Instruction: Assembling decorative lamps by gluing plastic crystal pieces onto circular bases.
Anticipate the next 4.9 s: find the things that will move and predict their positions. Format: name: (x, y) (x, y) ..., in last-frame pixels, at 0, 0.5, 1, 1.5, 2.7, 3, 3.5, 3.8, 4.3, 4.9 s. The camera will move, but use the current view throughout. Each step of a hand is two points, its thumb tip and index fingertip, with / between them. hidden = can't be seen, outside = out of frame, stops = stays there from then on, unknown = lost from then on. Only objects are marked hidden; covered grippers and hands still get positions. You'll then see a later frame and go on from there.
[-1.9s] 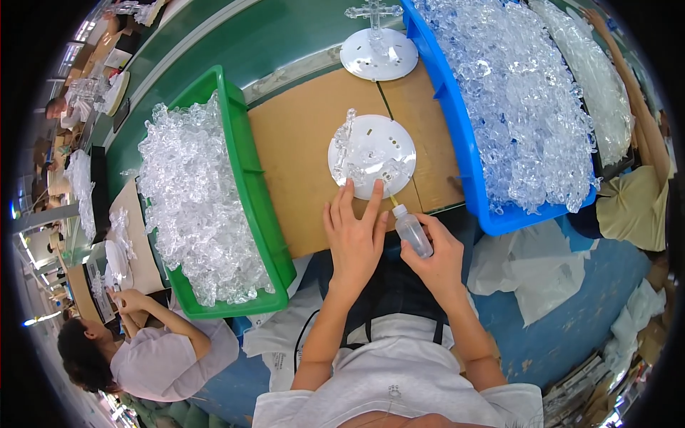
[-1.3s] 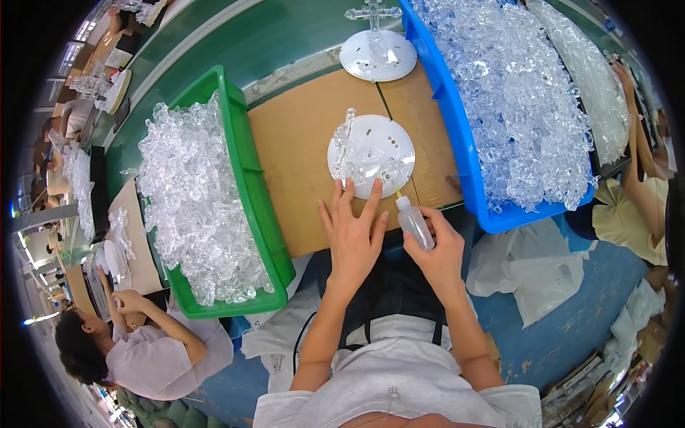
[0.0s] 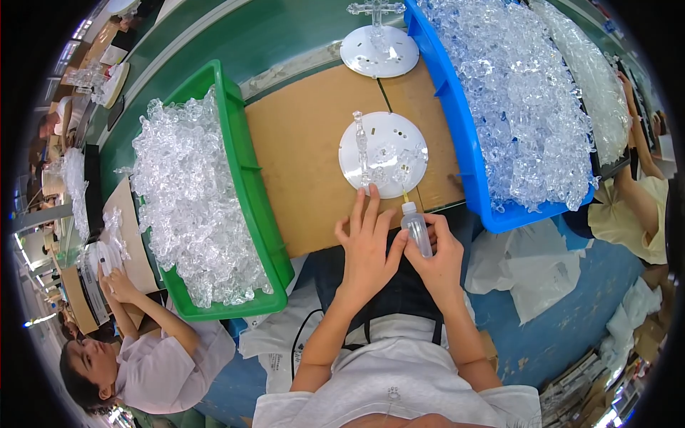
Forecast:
small glue bottle with yellow nozzle: (416, 231) (413, 229) (414, 229) (417, 226) (427, 240) (431, 238) (359, 239) (336, 206) (348, 203) (342, 212)
white round lamp base with crystal cross: (383, 155) (382, 155) (382, 155) (379, 157) (405, 162) (406, 162) (389, 164) (389, 164) (373, 161) (280, 16)
left hand: (401, 232)/(390, 212) (360, 210)/(354, 189) (355, 191)/(351, 175) (359, 199)/(354, 182) (415, 172)/(408, 156) (413, 176)/(407, 163) (316, 288)/(306, 279) (341, 267)/(331, 256) (353, 228)/(315, 214) (361, 218)/(329, 202)
right hand: (406, 239)/(420, 219) (406, 239)/(414, 213) (408, 237)/(417, 211) (412, 238)/(419, 213) (422, 248)/(429, 225) (427, 246)/(435, 223) (362, 252)/(369, 221) (336, 221)/(348, 191) (381, 146)/(384, 123) (306, 6)/outside

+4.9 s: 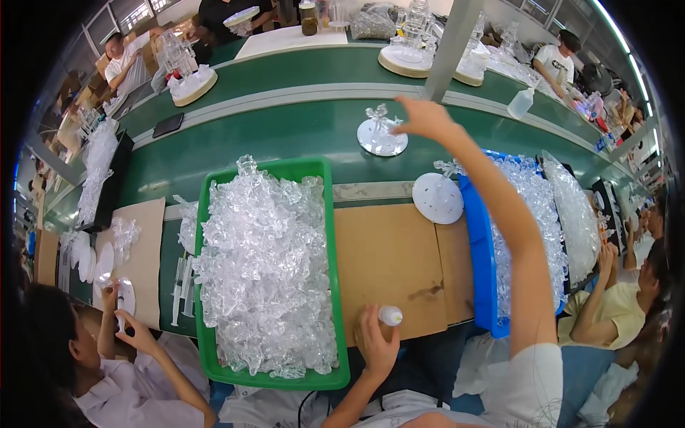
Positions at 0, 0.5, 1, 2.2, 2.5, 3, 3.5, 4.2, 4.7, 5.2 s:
small glue bottle with yellow nozzle: (390, 316) (462, 279) (475, 263) stops
white round lamp base with crystal cross: (382, 136) (489, 148) stops
white round lamp base with crystal cross: (438, 198) (404, 200) (398, 278) (398, 278) (398, 278) (401, 278) (405, 279) (407, 275) (406, 274) (394, 273)
small clear crystal piece: hidden hidden hidden (409, 328) (406, 314) (433, 290) (417, 290) (403, 291) (403, 289) (516, 278)
left hand: (397, 322)/(378, 306) (454, 287)/(452, 269) (468, 272)/(466, 255) (390, 324)/(391, 304) (389, 317)/(389, 298) (401, 318)/(394, 297) (401, 325)/(396, 305) (405, 326)/(399, 305) (404, 324)/(398, 303) (405, 327)/(393, 301)
right hand: (401, 135)/(402, 106) (419, 174)/(412, 165) (333, 198)/(339, 178) (427, 336)/(414, 321) (414, 326)/(413, 303) (448, 293)/(434, 283) (417, 295)/(420, 282) (399, 300)/(410, 294) (399, 296)/(411, 294) (496, 273)/(502, 257)

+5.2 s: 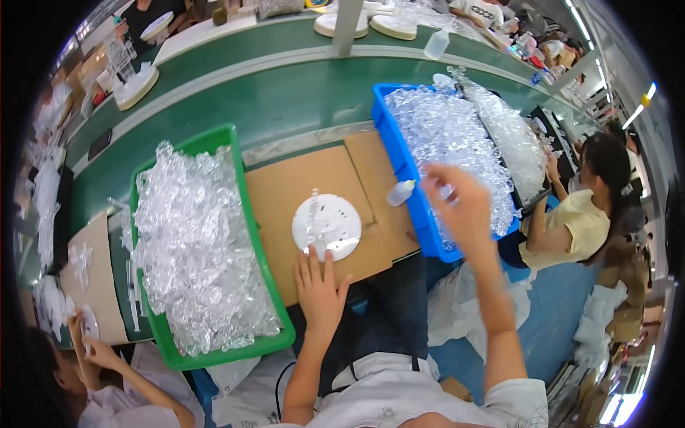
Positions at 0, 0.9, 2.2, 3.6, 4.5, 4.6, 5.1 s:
small glue bottle with yellow nozzle: (400, 193) (400, 193) (400, 193) (400, 193) (368, 275) (366, 270) (364, 269)
small clear crystal piece: hidden hidden (354, 265) (335, 232) stops
left hand: (350, 276)/(329, 251) (339, 272)/(326, 246) (340, 266)/(337, 244) (335, 265)/(335, 243) stops
right hand: (421, 190)/(423, 173) (454, 132)/(450, 129) (360, 276)/(353, 253) (385, 216)/(412, 196) (361, 289)/(370, 267) (359, 285)/(368, 265) (356, 282)/(366, 267)

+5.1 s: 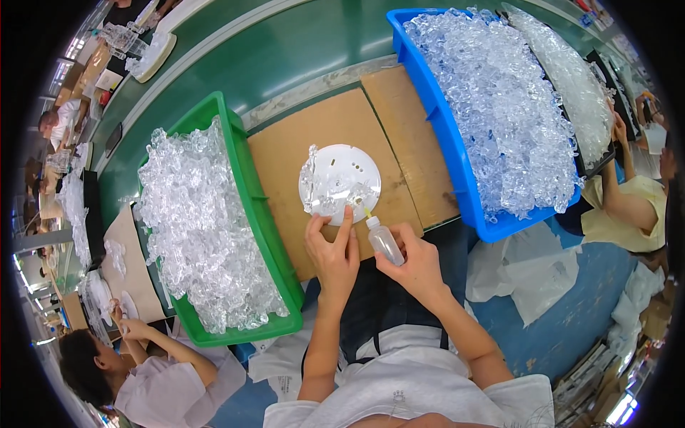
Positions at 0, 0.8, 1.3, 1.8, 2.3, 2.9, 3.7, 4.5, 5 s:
small glue bottle with yellow nozzle: (384, 242) (389, 240) (395, 234) (388, 249) (391, 249) (391, 250) (395, 256) (402, 256) (414, 253)
white round lamp base with crystal cross: (339, 184) (340, 183) (340, 184) (341, 184) (342, 185) (353, 185) (356, 186) (361, 189) (368, 188)
small clear crystal piece: (356, 195) (357, 194) (359, 193) (359, 194) (359, 195) (375, 186) (380, 185) (384, 183) (390, 172)
right hand: (378, 254)/(391, 235) (386, 251)/(394, 231) (393, 244)/(399, 223) (387, 261)/(393, 240) (389, 260)/(394, 239) (391, 262)/(397, 240) (395, 268)/(398, 247) (403, 266)/(407, 248) (417, 263)/(420, 245)

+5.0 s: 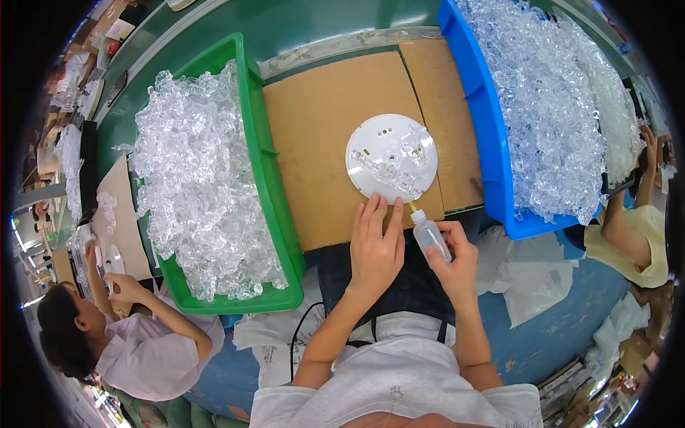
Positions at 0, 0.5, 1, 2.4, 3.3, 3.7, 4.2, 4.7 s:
small glue bottle with yellow nozzle: (430, 236) (433, 237) (430, 236) (464, 154) (462, 157) (462, 157) (465, 153) (463, 172)
white round lamp base with crystal cross: (391, 158) (392, 158) hidden (391, 159) (324, 15) outside outside outside
right hand: (431, 247)/(436, 229) (431, 245)/(436, 229) (428, 245)/(435, 229) (449, 165)/(481, 150) (325, 4)/outside outside (485, 176)/(476, 142) (487, 176)/(487, 149)

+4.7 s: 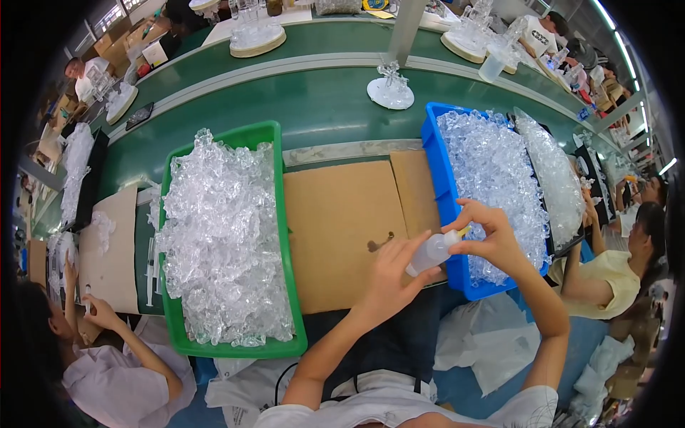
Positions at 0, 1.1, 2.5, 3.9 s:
small glue bottle with yellow nozzle: (432, 253) (420, 260) (404, 252) (370, 250)
left hand: (434, 273)/(425, 233) (422, 290)/(437, 257) (422, 270)/(420, 256) (383, 263)/(371, 240)
right hand: (449, 254)/(449, 236) (429, 252)/(452, 230) (409, 242)/(430, 239) (393, 224)/(402, 214)

